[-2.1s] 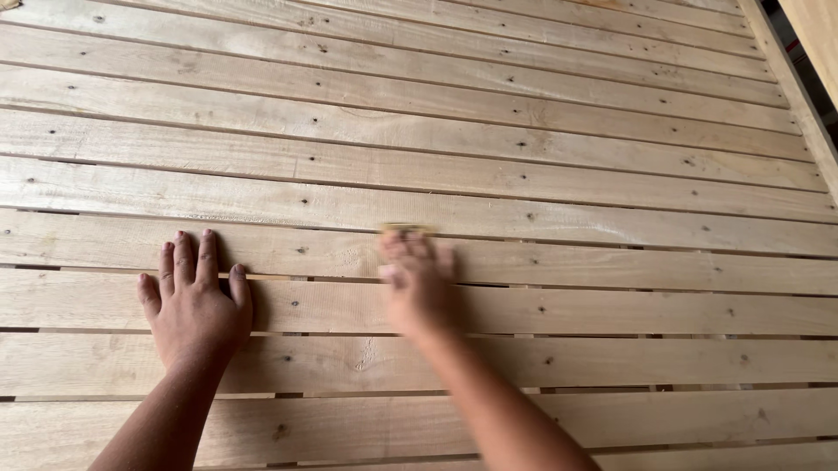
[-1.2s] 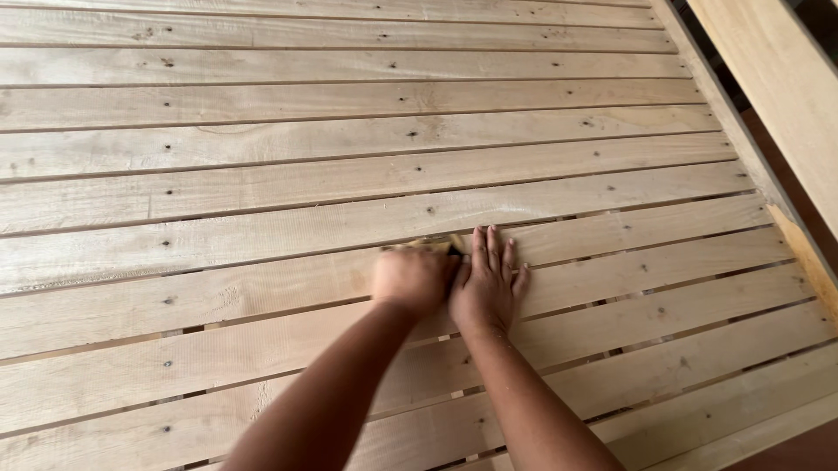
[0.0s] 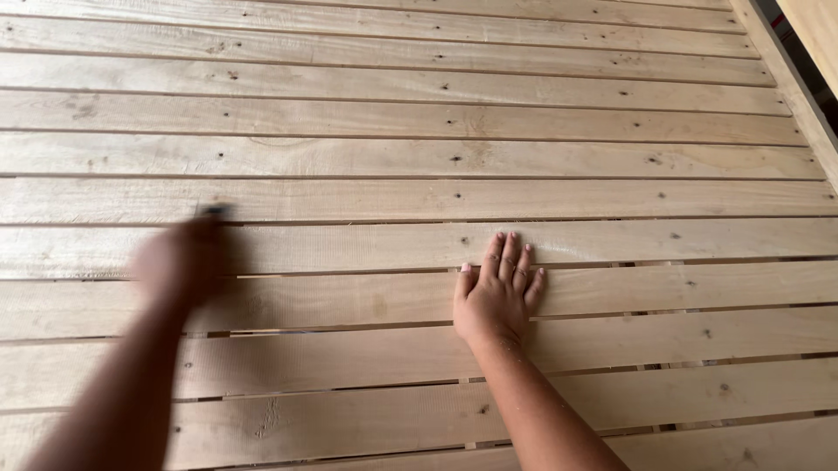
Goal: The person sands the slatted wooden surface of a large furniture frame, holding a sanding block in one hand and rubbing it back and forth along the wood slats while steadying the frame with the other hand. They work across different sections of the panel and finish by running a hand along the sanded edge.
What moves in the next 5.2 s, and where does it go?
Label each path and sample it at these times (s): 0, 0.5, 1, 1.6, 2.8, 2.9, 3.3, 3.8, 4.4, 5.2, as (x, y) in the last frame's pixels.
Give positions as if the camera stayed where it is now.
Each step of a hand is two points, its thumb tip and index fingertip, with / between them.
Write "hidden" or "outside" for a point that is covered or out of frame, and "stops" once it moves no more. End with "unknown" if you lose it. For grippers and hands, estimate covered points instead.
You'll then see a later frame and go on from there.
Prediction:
yellow and black sanding block: (211, 213) (462, 228) (340, 212) (180, 186) (495, 199) (445, 189) (227, 169) (340, 181) (466, 212) (451, 214)
left hand: (233, 221)/(230, 245) (459, 244)/(453, 245) (341, 221)/(333, 237) (208, 207)/(205, 222) (480, 220)/(476, 217) (438, 206)/(431, 206) (246, 168)/(241, 191) (345, 189)/(333, 200) (457, 226)/(449, 228) (448, 230)/(437, 238)

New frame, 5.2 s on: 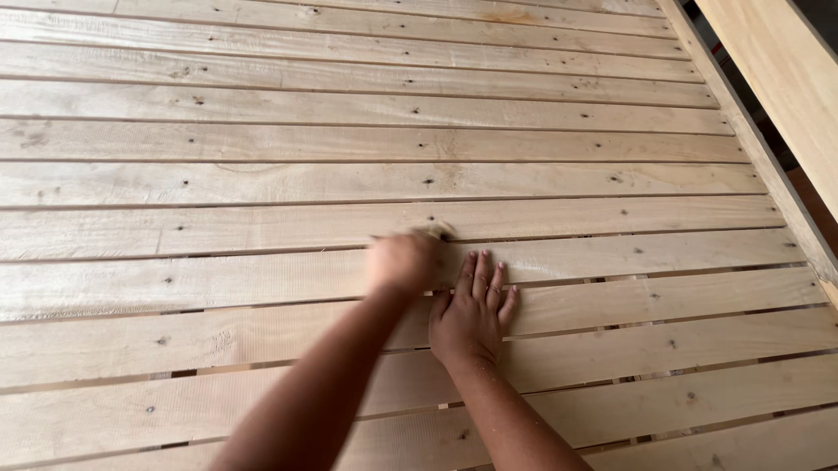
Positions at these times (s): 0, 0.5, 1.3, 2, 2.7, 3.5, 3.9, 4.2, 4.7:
yellow and black sanding block: (426, 234) (191, 204) (233, 201) (151, 240) (401, 302) (399, 371) (523, 392) outside outside
left hand: (423, 250)/(413, 258) (217, 210)/(208, 236) (243, 207)/(234, 233) (174, 236)/(170, 265) (407, 323)/(395, 319) (398, 387)/(371, 385) (520, 407)/(496, 399) outside outside
right hand: (447, 289)/(478, 252) (445, 287)/(476, 252) (446, 287)/(477, 252) (440, 294)/(473, 257) (466, 410)/(508, 375) outside/(554, 466) outside outside outside

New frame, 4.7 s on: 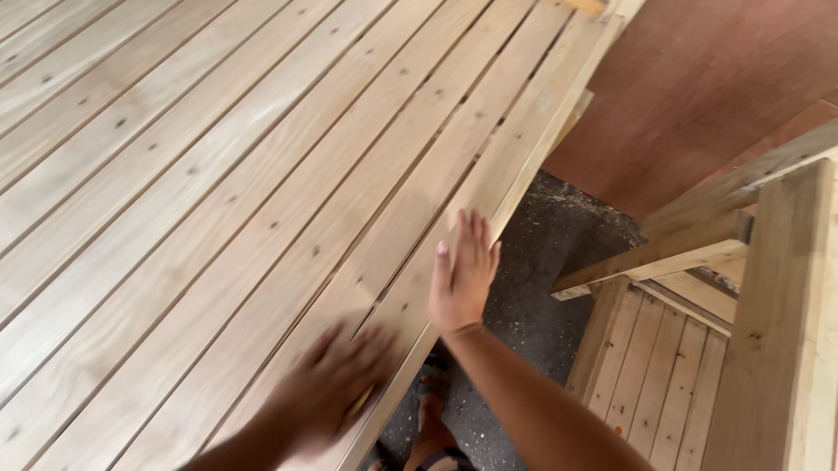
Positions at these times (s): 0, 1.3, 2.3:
yellow and black sanding block: (357, 406) (396, 356) (575, 65)
left hand: (374, 398)/(391, 352) (393, 361)/(418, 316) (570, 70)/(585, 53)
right hand: (442, 244)/(464, 208) (452, 244)/(481, 212) (557, 73)/(572, 64)

